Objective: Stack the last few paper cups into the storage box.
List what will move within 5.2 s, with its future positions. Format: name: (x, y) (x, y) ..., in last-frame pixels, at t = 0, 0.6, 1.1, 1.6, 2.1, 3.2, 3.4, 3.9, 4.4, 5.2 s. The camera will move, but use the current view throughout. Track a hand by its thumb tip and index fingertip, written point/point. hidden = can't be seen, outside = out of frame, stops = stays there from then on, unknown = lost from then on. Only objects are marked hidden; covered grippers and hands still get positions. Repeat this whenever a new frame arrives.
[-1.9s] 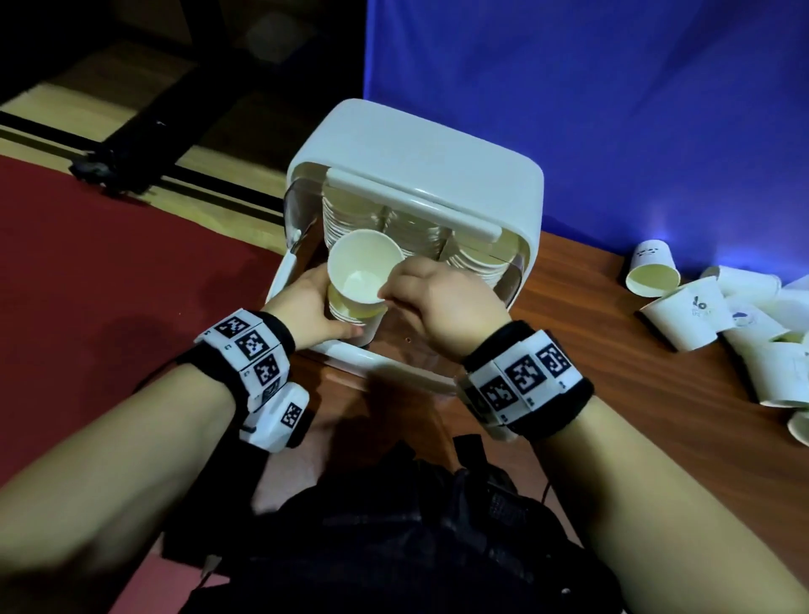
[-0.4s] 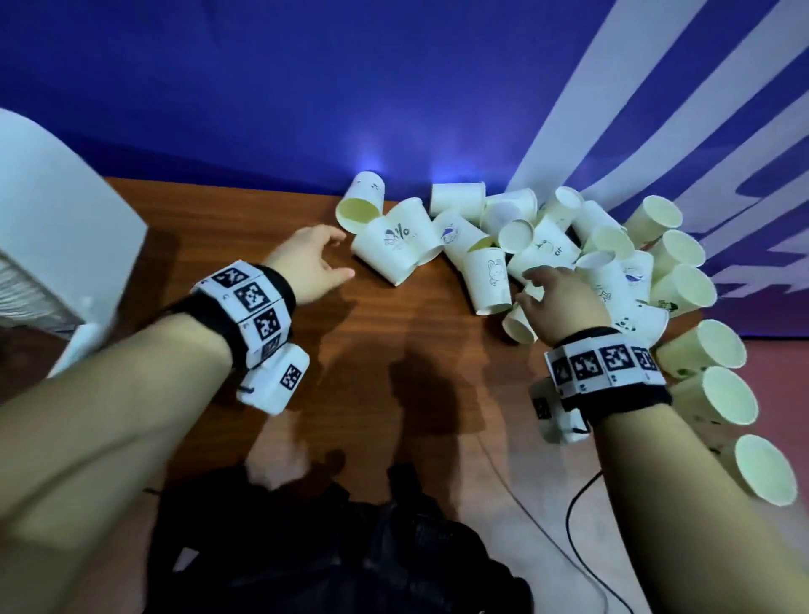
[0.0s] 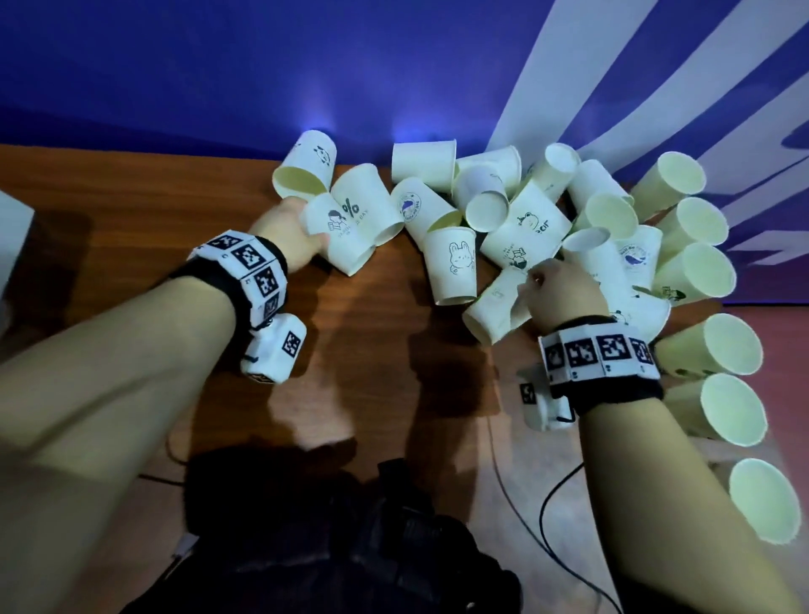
paper cup with dark cartoon figure: (339, 234) (125, 283) outside outside outside hidden hidden hidden hidden hidden
paper cup with green leaf print: (497, 308) (326, 308) outside outside outside outside outside outside hidden hidden
paper cup with small black print: (305, 166) (305, 166) (305, 166) (305, 166) (305, 166) (305, 166) (305, 166) (305, 166) (309, 167) outside
paper cup with percent sign: (368, 203) (368, 203) (368, 203) (368, 203) (368, 203) (368, 203) (368, 203) (368, 203) (355, 213) (16, 272)
left hand: (326, 234)/(313, 213) (101, 281)/(113, 279) outside outside outside outside outside (165, 225)/(176, 194) (281, 180)/(277, 171) outside
right hand: (526, 280)/(532, 276) (327, 335)/(333, 318) outside outside outside outside outside (307, 224)/(310, 211) (353, 171)/(356, 176) outside/(6, 253)

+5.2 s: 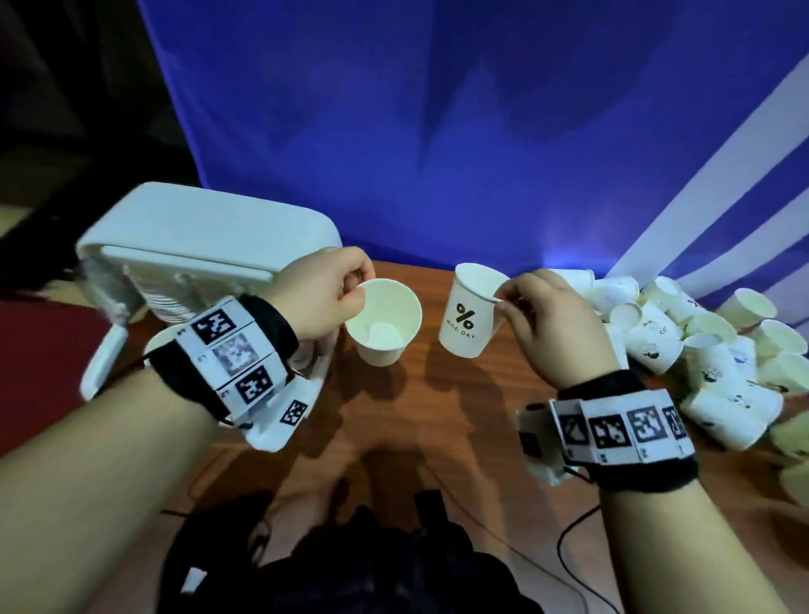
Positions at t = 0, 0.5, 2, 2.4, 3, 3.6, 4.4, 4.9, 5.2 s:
paper cup with small black print: (383, 322) (131, 334) hidden hidden hidden hidden hidden hidden hidden
paper cup with percent sign: (471, 310) (269, 335) (185, 346) (187, 343) (187, 343) hidden hidden hidden hidden
paper cup with rabbit drawing: (601, 352) (601, 352) (601, 352) (601, 352) (601, 352) (607, 348) (597, 339) (265, 323) (106, 314)
paper cup with round logo: (720, 418) (720, 418) (720, 418) (720, 418) (720, 418) (717, 413) (649, 363) (384, 328) (269, 320)
left hand: (361, 288)/(372, 282) (87, 315)/(97, 299) (190, 382)/(175, 318) (160, 360)/(162, 306) (494, 401)/(499, 378) (610, 348)/(596, 320) (596, 339)/(594, 337) (239, 339)/(264, 331) (89, 339)/(116, 331)
right hand: (498, 301)/(499, 299) (291, 333)/(302, 329) (194, 362)/(191, 358) (215, 363)/(208, 343) (565, 413)/(554, 390) (745, 419)/(759, 420) (673, 372)/(668, 366) (405, 343)/(403, 338) (298, 331)/(293, 324)

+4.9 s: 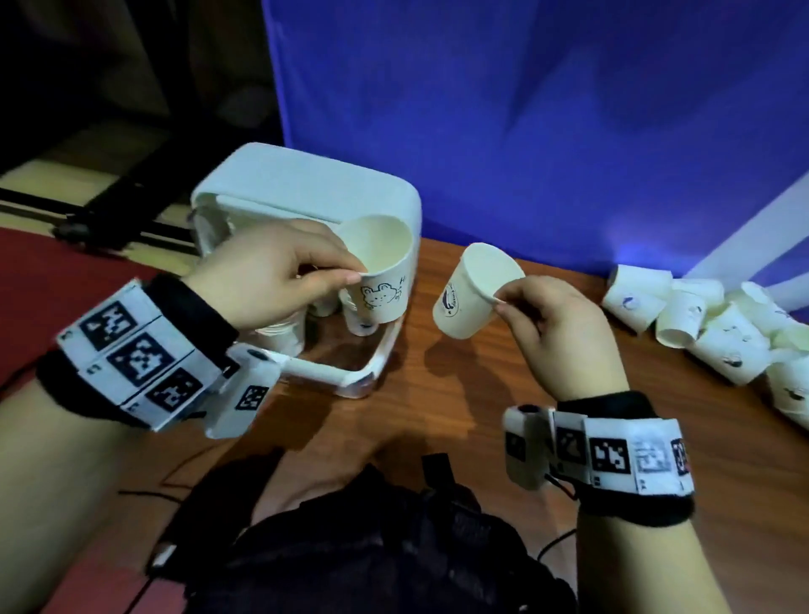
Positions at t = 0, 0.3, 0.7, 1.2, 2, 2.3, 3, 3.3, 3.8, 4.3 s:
paper cup with rabbit drawing: (377, 267) (236, 249) (266, 285) hidden hidden hidden hidden hidden hidden hidden
paper cup with round logo: (475, 291) (355, 270) (307, 247) (243, 247) (272, 292) (272, 292) hidden hidden hidden hidden
paper cup with blue whale logo: (632, 304) (632, 304) (632, 304) (632, 304) (632, 304) (632, 304) (629, 307) (631, 312) (605, 313) (388, 301)
paper cup with black lettering and figure: (680, 318) (680, 318) (680, 318) (680, 318) (680, 318) (680, 318) (675, 317) (651, 326) (669, 329) (493, 312)
left hand: (362, 275)/(369, 278) (222, 267)/(234, 267) (255, 299)/(265, 299) (280, 326)/(268, 271) (274, 306)/(278, 251) (428, 340)/(439, 312) (647, 309)/(631, 286) (657, 313)/(641, 296) (621, 290)/(622, 283) (368, 276)/(374, 268)
right hand: (497, 306)/(494, 303) (397, 284)/(391, 276) (346, 263)/(345, 258) (273, 271)/(272, 268) (342, 306)/(338, 287) (508, 356)/(507, 339) (718, 304)/(712, 292) (691, 306)/(686, 302) (713, 313)/(705, 312) (524, 309)/(522, 309)

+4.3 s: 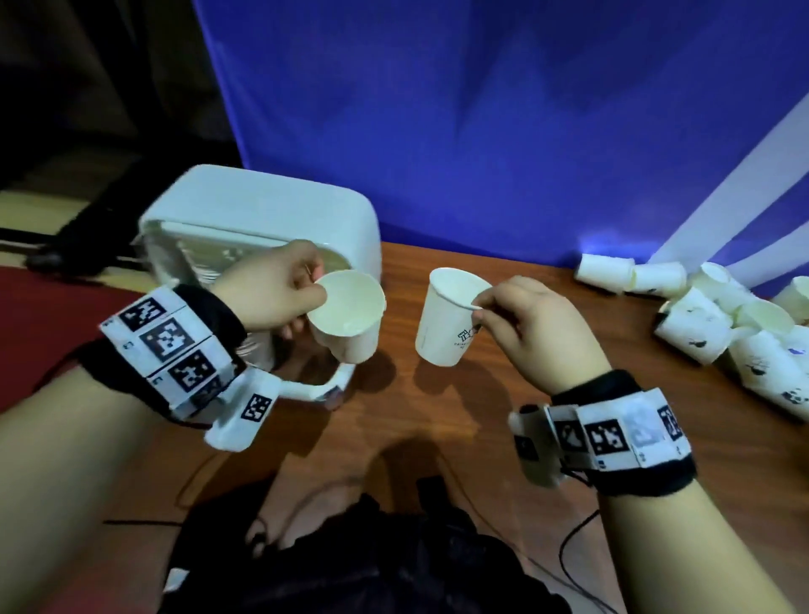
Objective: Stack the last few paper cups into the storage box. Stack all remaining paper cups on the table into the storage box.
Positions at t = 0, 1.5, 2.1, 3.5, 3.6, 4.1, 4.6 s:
paper cup with blue whale logo: (346, 314) (227, 309) hidden hidden hidden hidden hidden
paper cup with black lettering and figure: (449, 317) (215, 259) (225, 303) (226, 283) (217, 284) stops
stack of nested paper cups: (229, 340) (229, 340) (224, 334) (233, 308) (225, 304) stops
left hand: (318, 292)/(323, 284) (234, 336)/(227, 269) (234, 343)/(225, 283) (208, 333)/(196, 298) (191, 330)/(186, 298) (316, 389)/(322, 358) (625, 450)/(616, 428)
right hand: (472, 314)/(472, 313) (236, 262)/(248, 263) (242, 322)/(238, 322) (253, 335)/(265, 328) (260, 336)/(268, 329) (390, 382)/(396, 350) (741, 480)/(728, 457)

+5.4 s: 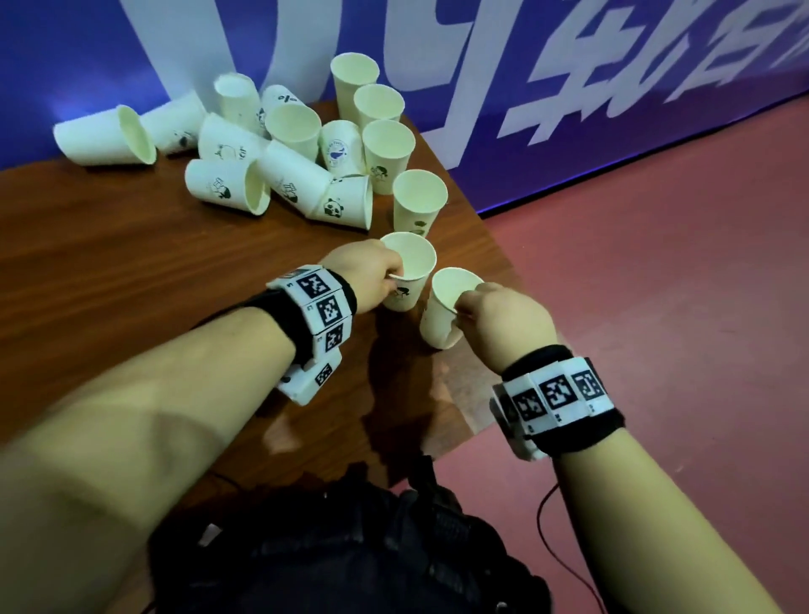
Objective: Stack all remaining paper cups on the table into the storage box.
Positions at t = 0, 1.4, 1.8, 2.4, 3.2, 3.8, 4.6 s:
paper cup with small dark motif: (406, 268) hidden outside outside hidden hidden hidden
paper cup with black markings: (449, 306) outside hidden outside outside stops
paper cup with cartoon girl: (295, 177) (295, 177) (295, 177) (295, 177) (295, 177) (295, 177) (268, 188)
left hand: (397, 279)/(397, 273) outside outside outside outside (90, 264)/(95, 239) (217, 203)/(193, 157)
right hand: (457, 314)/(460, 310) outside outside outside outside (249, 231)/(247, 217) (270, 199)/(279, 166)

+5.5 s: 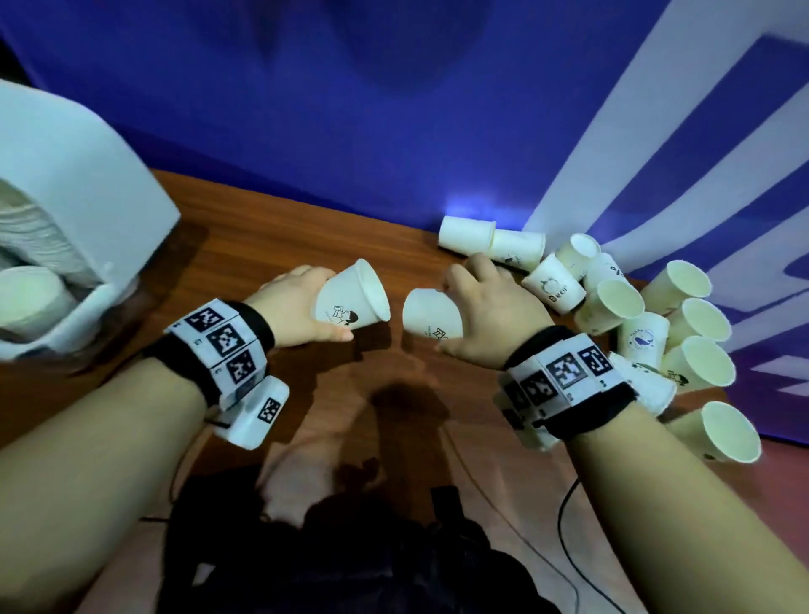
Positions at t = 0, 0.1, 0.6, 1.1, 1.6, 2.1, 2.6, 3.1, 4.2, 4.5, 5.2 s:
paper cup with cartoon girl: (353, 296) (298, 299) outside outside hidden hidden hidden hidden hidden hidden hidden
paper cup with cartoon girl: (434, 317) (378, 317) (48, 288) outside outside outside outside outside outside outside hidden
white paper cup with dark drawing: (466, 235) (466, 235) (466, 235) (466, 235) (466, 235) (466, 235) (466, 235) (466, 235) (404, 257) (174, 253) outside
paper cup with Bear print: (554, 285) (554, 285) (554, 285) (554, 285) (554, 285) (554, 285) (554, 285) (554, 285) (482, 285) (315, 280) (55, 261)
left hand: (354, 334)/(339, 275) (300, 339)/(287, 275) outside (2, 337)/(20, 261) outside/(26, 281) outside/(28, 273) (69, 337)/(101, 288) (399, 302)/(404, 274) (397, 292)/(391, 233) (174, 307)/(184, 218) outside/(3, 246)
right hand: (431, 348)/(443, 290) (381, 353)/(388, 290) (41, 316)/(81, 252) outside outside outside/(1, 259) (210, 353)/(234, 325) (502, 323)/(504, 303) (495, 269)/(493, 266) (321, 279)/(323, 278) outside/(22, 271)

